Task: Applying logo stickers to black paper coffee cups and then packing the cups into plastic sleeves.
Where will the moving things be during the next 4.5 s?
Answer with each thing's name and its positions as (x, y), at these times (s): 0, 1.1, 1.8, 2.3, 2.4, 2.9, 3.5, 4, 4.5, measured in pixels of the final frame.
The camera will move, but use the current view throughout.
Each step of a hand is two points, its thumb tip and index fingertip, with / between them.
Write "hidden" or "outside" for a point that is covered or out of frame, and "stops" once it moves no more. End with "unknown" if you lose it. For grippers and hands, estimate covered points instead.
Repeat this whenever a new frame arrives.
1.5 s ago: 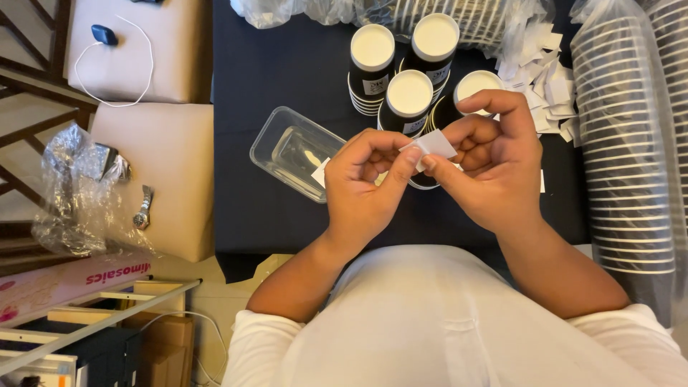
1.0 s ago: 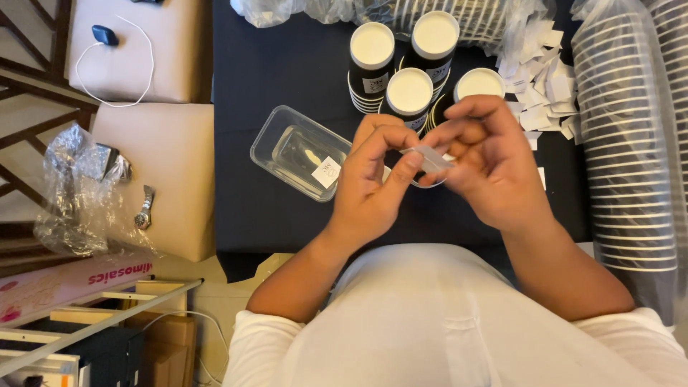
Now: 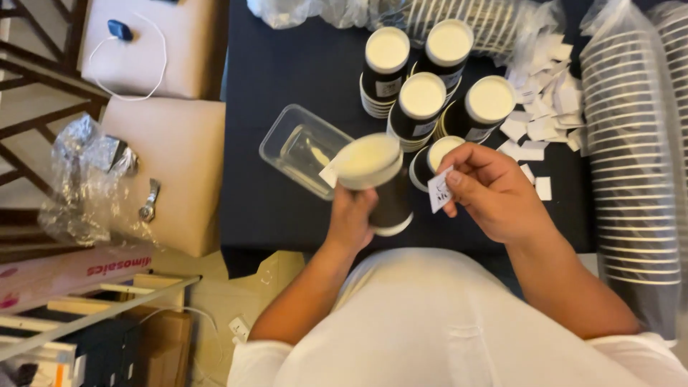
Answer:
black paper cup: (384, 198) (421, 159) (420, 162) (422, 158) (422, 158) (423, 158) (417, 160) (441, 168) (471, 200)
black paper cup: (369, 161) (419, 109) (423, 112) (424, 106) (426, 106) (426, 106) (421, 107) (449, 113) (483, 151)
white square logo sticker: (441, 190) (472, 190) (447, 187) (443, 171) (445, 170) (444, 168) (439, 167) (450, 172) (476, 210)
white sticker backing paper: hidden hidden hidden hidden hidden hidden hidden (512, 161) (544, 156)
left hand: (376, 189)/(369, 153) (410, 159)/(420, 118) (417, 161)/(419, 125) (416, 158)/(416, 117) (416, 154)/(418, 116) (421, 159)/(420, 120) (426, 160)/(418, 124) (437, 168)/(443, 133) (474, 210)/(460, 143)
right hand: (450, 177)/(442, 173) (479, 181)/(479, 178) (454, 180)/(453, 172) (449, 168)/(453, 154) (450, 165)/(451, 153) (448, 162)/(452, 151) (476, 160)/(457, 146) (520, 157)/(528, 145) (514, 200)/(495, 137)

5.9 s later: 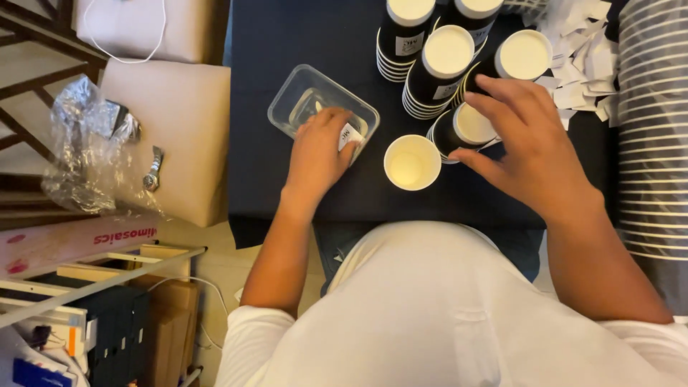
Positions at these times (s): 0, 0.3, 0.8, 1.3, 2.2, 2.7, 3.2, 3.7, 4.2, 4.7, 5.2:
white square logo sticker: (349, 137) (352, 139) (390, 127) (477, 127) (475, 134) (492, 120) (548, 63) (508, 26) outside outside (511, 3)
left hand: (354, 143)/(351, 113) (345, 141)/(352, 125) (386, 132)/(389, 132) (467, 161)/(480, 142) (469, 165)/(480, 148) (489, 155)/(499, 137) (522, 116)/(552, 88) (502, 51)/(499, 44) (508, 18)/(513, 4) (534, 39)/outside (497, 6)/outside
right hand: (452, 155)/(469, 99) (477, 144)/(498, 119) (458, 161)/(463, 154) (477, 153)/(484, 139) (479, 164)/(486, 153) (496, 151)/(500, 144) (546, 104)/(546, 103) (515, 60)/(518, 63) (523, 17)/(529, 20) (530, 9)/(532, 24) (520, 44)/outside

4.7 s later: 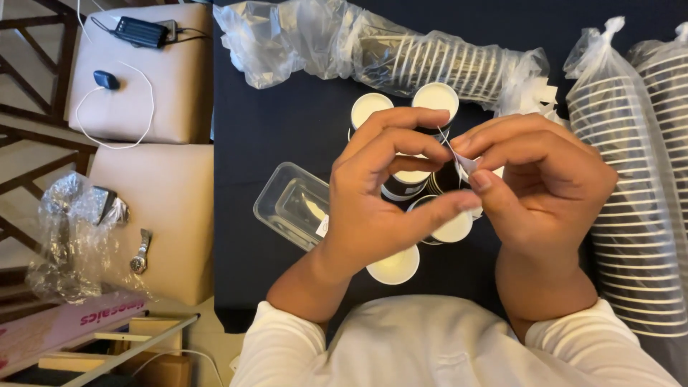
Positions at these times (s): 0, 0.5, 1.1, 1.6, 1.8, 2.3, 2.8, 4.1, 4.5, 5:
black paper cup: (392, 263) (392, 263) (392, 263) (392, 263) (392, 263) (392, 263) (378, 238) (403, 236) (402, 244) (408, 255)
white square logo sticker: (458, 154) (454, 153) (458, 147) (460, 151) (457, 177) (461, 269) (489, 259) (431, 245) (428, 254) (422, 259)
left hand: (476, 199)/(450, 155) (440, 159)/(431, 130) (443, 159)/(438, 129) (440, 149)/(436, 150) (432, 174)/(437, 174) (415, 278)/(402, 226) (393, 259)/(370, 214) (428, 263)/(399, 189) (420, 253)/(401, 203) (417, 265)/(406, 206)
right hand: (470, 162)/(476, 168) (467, 190)/(489, 137) (461, 146)/(508, 114) (452, 152)/(508, 128) (453, 171)/(513, 146) (469, 266)/(457, 263) (493, 248)/(484, 253) (434, 234)/(443, 222) (450, 242)/(445, 233) (541, 218)/(536, 204)

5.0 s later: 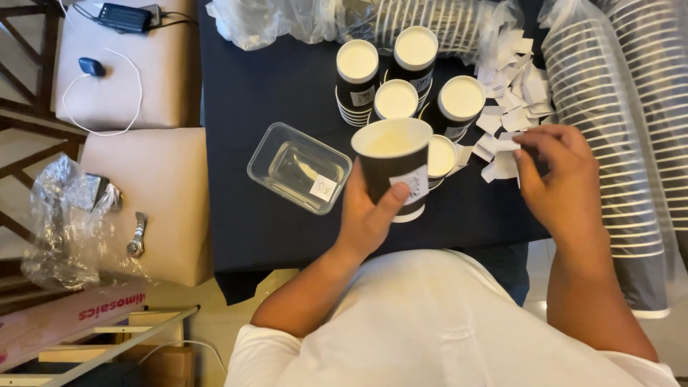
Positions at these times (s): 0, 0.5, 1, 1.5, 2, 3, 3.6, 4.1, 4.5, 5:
black paper cup: (394, 167) (411, 200) (498, 165) (435, 157) (434, 148) stops
white square logo sticker: (410, 186) (441, 229) (511, 192) hidden hidden hidden hidden hidden hidden hidden
white square logo sticker: (323, 188) (323, 188) (320, 185) (318, 181) (317, 177) (393, 168) (399, 169) stops
clear plastic container: (300, 168) (300, 168) (300, 168) (283, 164) (287, 168) stops
left hand: (405, 185)/(392, 142) (441, 247)/(395, 152) (371, 197)/(361, 154) (309, 177)/(313, 154) (303, 172)/(314, 162) (397, 192)/(392, 179) (403, 193)/(402, 184) (407, 193)/(407, 186) (406, 195)/(405, 186) (401, 195)/(400, 187)
right hand: (520, 152)/(515, 138) (433, 248)/(414, 172) (543, 198)/(542, 126) (430, 185)/(424, 135) (434, 178)/(450, 145) (402, 183)/(404, 181) (409, 180)/(407, 182) stops

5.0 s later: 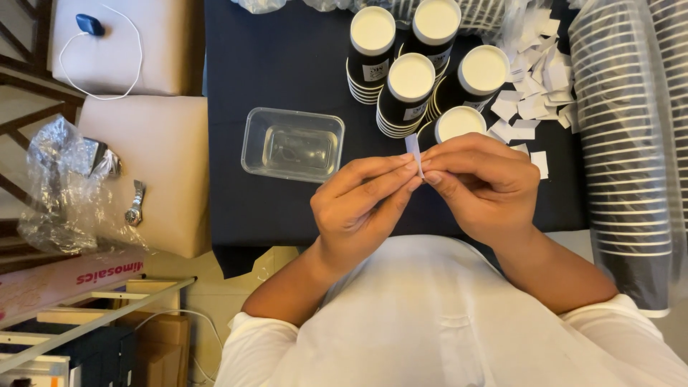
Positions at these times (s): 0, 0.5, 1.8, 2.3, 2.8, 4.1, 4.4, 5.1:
white square logo sticker: (414, 152) (413, 152) (443, 114) (505, 46) (488, 12) stops
left hand: (418, 177)/(418, 167) (418, 178)/(418, 169) (447, 144)/(446, 132) (508, 83)/(513, 61) (492, 48)/(496, 20) stops
right hand: (424, 162)/(421, 168) (424, 163)/(421, 167) (451, 130)/(451, 130) (513, 82)/(519, 78) (499, 49)/(507, 44) (500, 44)/(506, 45) stops

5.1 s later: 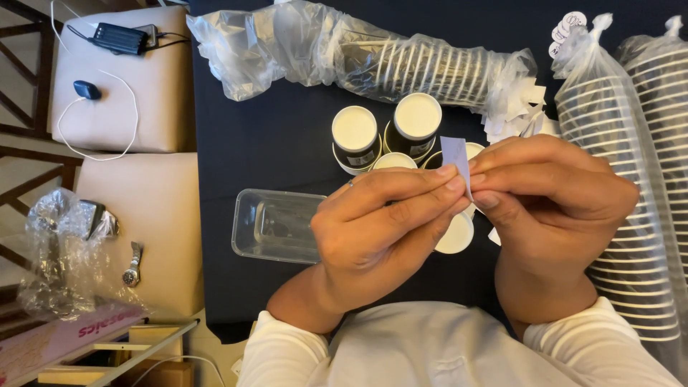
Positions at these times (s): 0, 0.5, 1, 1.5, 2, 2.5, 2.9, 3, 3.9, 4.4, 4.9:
white square logo sticker: (456, 162) (456, 162) (457, 152) (462, 149) (458, 142) (451, 170) (441, 181) (442, 182) (465, 189) (470, 205) (463, 210)
left hand: (462, 202)/(461, 191) (461, 202)/(460, 191) (465, 192)/(465, 181) (454, 173)/(452, 170) (444, 166)/(449, 161) (422, 156)/(431, 165) (434, 155)/(438, 166) (438, 160)/(439, 168) (452, 224)/(458, 193) (476, 247)/(460, 195) (449, 240)/(447, 202)
right hand: (474, 190)/(478, 180) (472, 189)/(478, 176) (476, 172)/(479, 166) (469, 164)/(472, 166) (441, 178)/(472, 150) (451, 175)/(476, 148) (439, 167)/(446, 154) (442, 170)/(450, 169) (465, 186)/(483, 171) (481, 194)/(495, 175) (485, 199)/(484, 174)

